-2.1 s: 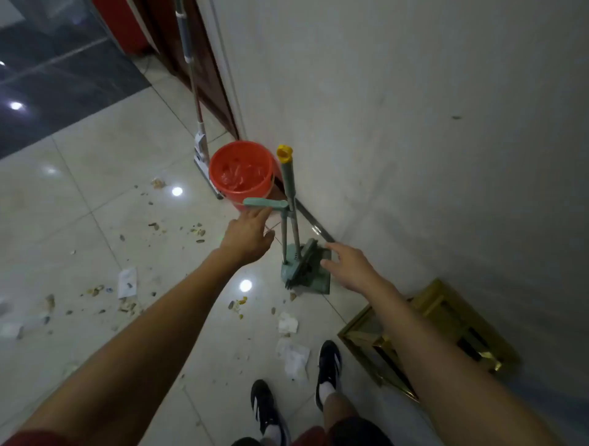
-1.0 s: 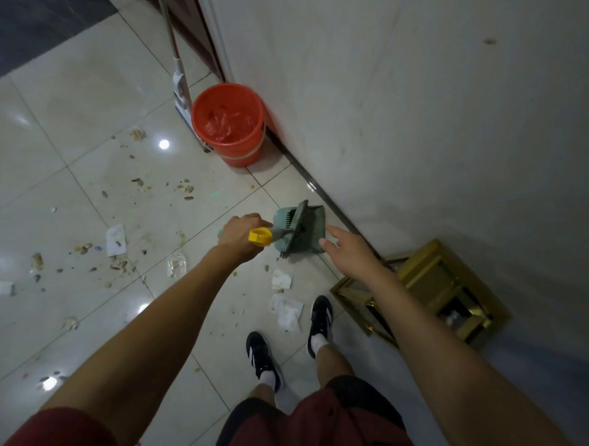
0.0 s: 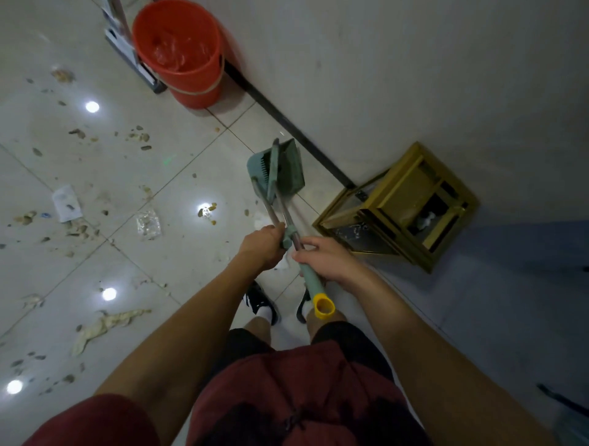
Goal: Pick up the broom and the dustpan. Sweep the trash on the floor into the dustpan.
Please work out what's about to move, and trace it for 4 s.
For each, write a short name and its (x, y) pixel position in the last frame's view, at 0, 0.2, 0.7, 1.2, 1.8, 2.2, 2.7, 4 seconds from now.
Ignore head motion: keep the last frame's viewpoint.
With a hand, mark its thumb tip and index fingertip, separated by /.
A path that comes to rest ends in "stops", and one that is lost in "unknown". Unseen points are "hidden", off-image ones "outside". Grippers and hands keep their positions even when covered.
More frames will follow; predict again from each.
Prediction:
green broom with yellow-tipped handle: (286, 219) (288, 219) (293, 217) (292, 205) (302, 193) (283, 193) (268, 220) (316, 316)
green long-handled dustpan: (275, 172) (276, 170) (279, 168) (269, 153) (227, 180) (191, 186) (154, 206) (207, 374)
left hand: (286, 244)/(283, 229) (289, 248)/(285, 233) (286, 245)/(288, 228) (283, 236)/(285, 217) (211, 222)/(217, 211) (182, 224)/(181, 222) (150, 250)/(155, 244) (192, 373)/(189, 366)
right hand: (294, 252)/(294, 242) (298, 263)/(295, 262) (305, 264)/(299, 262) (308, 254)/(304, 230) (317, 236)/(318, 225) (297, 227)/(300, 224) (282, 269)/(286, 256) (323, 368)/(330, 354)

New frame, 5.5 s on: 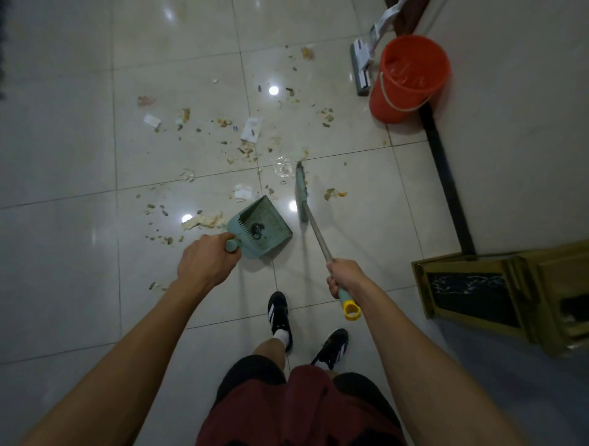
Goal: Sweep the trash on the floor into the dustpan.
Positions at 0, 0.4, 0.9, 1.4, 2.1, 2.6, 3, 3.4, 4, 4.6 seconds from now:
green broom with yellow-tipped handle: (317, 232) (403, 252) (391, 208) (355, 177) (325, 172) (292, 238) (284, 332) (294, 361) (297, 269) (307, 170)
green long-handled dustpan: (259, 229) (329, 238) (324, 191) (306, 168) (292, 196) (282, 299) (299, 419) outside (308, 338) (304, 225)
left hand: (237, 244)/(234, 250) (304, 248)/(300, 248) (305, 201)/(300, 209) (289, 185)/(286, 193) (284, 220)/(285, 231) (282, 336)/(289, 345) outside outside (321, 370)/(324, 374) (302, 251)/(306, 252)
right hand: (332, 270)/(324, 270) (409, 287)/(401, 290) (393, 234)/(390, 235) (361, 203)/(355, 206) (347, 192)/(345, 198) (332, 241)/(329, 241) (324, 314)/(322, 317) (324, 334)/(325, 331) (323, 237)/(321, 236) (338, 145)/(334, 149)

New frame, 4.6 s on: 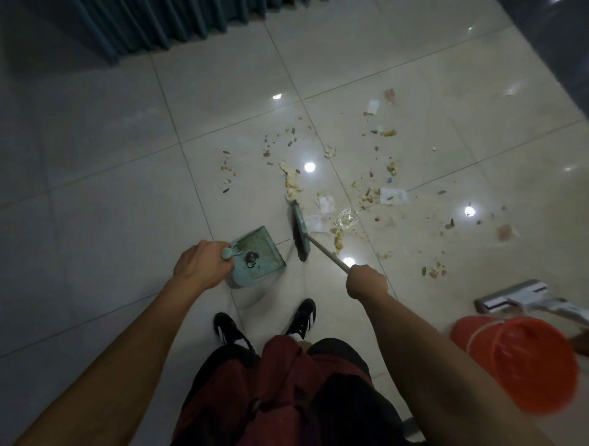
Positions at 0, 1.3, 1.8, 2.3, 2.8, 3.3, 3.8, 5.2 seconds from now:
green broom with yellow-tipped handle: (325, 252) (173, 152) (178, 137) (212, 154) (259, 176) (246, 160) (225, 109) (288, 127)
green long-handled dustpan: (254, 257) (102, 161) (113, 137) (132, 133) (167, 149) (167, 144) (166, 101) (238, 57)
long yellowish crumpled scrap: (291, 180) (291, 180) (291, 180) (291, 180) (288, 182) (301, 173) stops
left hand: (228, 261)/(226, 264) (76, 175)/(72, 181) (92, 148)/(87, 154) (109, 142)/(103, 144) (143, 146)/(140, 150) (144, 137)/(140, 140) (141, 98)/(136, 103) (225, 45)/(221, 47)
right hand: (357, 278)/(355, 276) (199, 172)/(203, 178) (207, 151)/(211, 156) (237, 173)/(241, 177) (276, 205)/(281, 205) (259, 193)/(264, 197) (239, 137)/(243, 142) (283, 156)/(289, 161)

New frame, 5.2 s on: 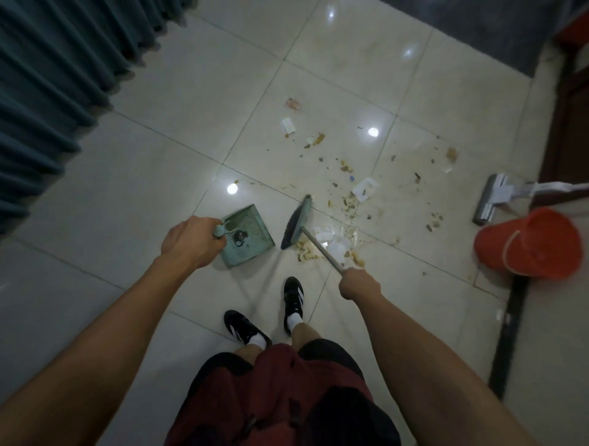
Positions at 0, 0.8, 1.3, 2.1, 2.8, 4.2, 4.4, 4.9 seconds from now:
green broom with yellow-tipped handle: (318, 246) (265, 203) (231, 150) (301, 165) (310, 184) (296, 53) (303, 68) (316, 119)
green long-handled dustpan: (244, 236) (199, 221) (180, 163) (240, 137) (239, 135) (248, 23) (257, 30) (268, 52)
small pink wrapper: (293, 104) (293, 104) (293, 104) (293, 104) (293, 104) (293, 104) (313, 36) (336, 93)
left hand: (221, 236)/(217, 240) (173, 221)/(168, 225) (153, 164)/(147, 166) (218, 128)/(212, 130) (224, 118)/(217, 117) (231, 10)/(226, 13) (241, 17)/(234, 16) (258, 35)/(252, 35)
right hand: (351, 283)/(348, 277) (294, 240)/(294, 237) (259, 170)/(258, 170) (318, 199)/(318, 199) (308, 220)/(311, 222) (311, 79)/(310, 83) (315, 95)/(314, 100) (314, 153)/(318, 157)

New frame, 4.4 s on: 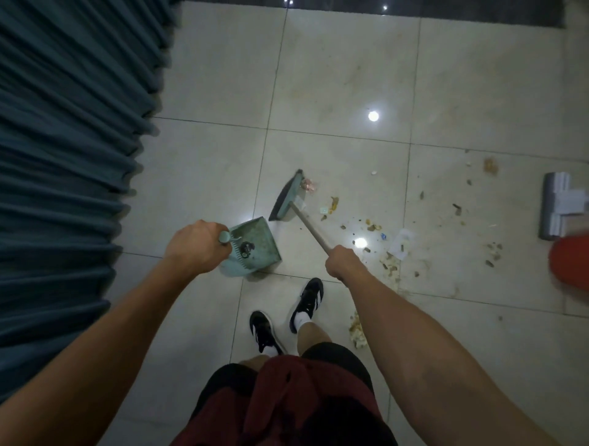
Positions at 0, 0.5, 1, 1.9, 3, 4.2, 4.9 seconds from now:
green broom with yellow-tipped handle: (309, 227) (346, 289) (372, 346) (379, 203) (389, 260) (452, 165) (473, 149)
green long-handled dustpan: (250, 246) (273, 275) (290, 297) (321, 202) (356, 188) (420, 120) (455, 97)
small white paper scrap: (298, 202) hidden hidden hidden hidden (367, 271) (367, 271)
small pink wrapper: (308, 185) (359, 233) (398, 284) hidden (409, 266) stops
left hand: (228, 242)/(220, 246) (255, 263)/(248, 264) (273, 282)/(267, 279) (295, 192)/(289, 192) (342, 169)/(341, 165) (402, 95)/(392, 97) (440, 73)/(427, 73)
right hand: (336, 263)/(335, 258) (361, 346)/(364, 336) (374, 398)/(376, 390) (389, 248)/(384, 244) (376, 306)/(382, 305) (439, 207)/(435, 205) (465, 191)/(460, 191)

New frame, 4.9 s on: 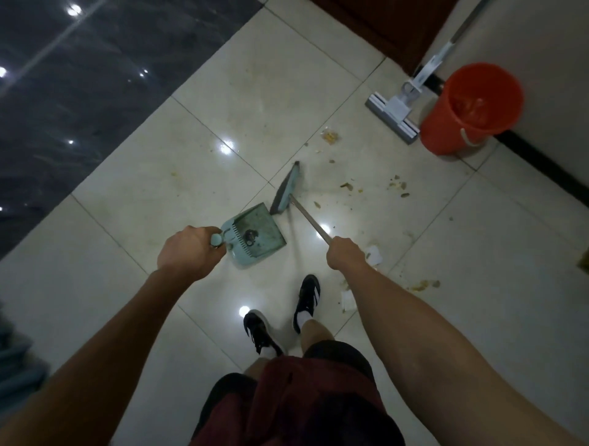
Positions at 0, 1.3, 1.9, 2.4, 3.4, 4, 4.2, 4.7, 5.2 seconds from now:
green broom with yellow-tipped handle: (308, 217) (346, 295) (336, 175) (336, 104) (355, 190) (369, 260) (373, 254) (415, 177) (427, 167)
green long-handled dustpan: (253, 235) (282, 288) (276, 174) (290, 102) (303, 142) (318, 186) (326, 186) (366, 143) (402, 120)
left hand: (223, 240)/(215, 244) (249, 276)/(242, 277) (243, 167)/(233, 173) (256, 98)/(252, 104) (294, 126)/(288, 127) (316, 165)/(310, 162) (324, 165)/(318, 161) (355, 122)/(351, 121) (387, 101)/(381, 102)
right hand: (337, 255)/(335, 252) (353, 348)/(355, 341) (347, 219)/(347, 217) (353, 135)/(352, 138) (354, 235)/(356, 236) (354, 295)/(356, 297) (356, 287)/(355, 289) (399, 216)/(397, 217) (413, 200)/(415, 200)

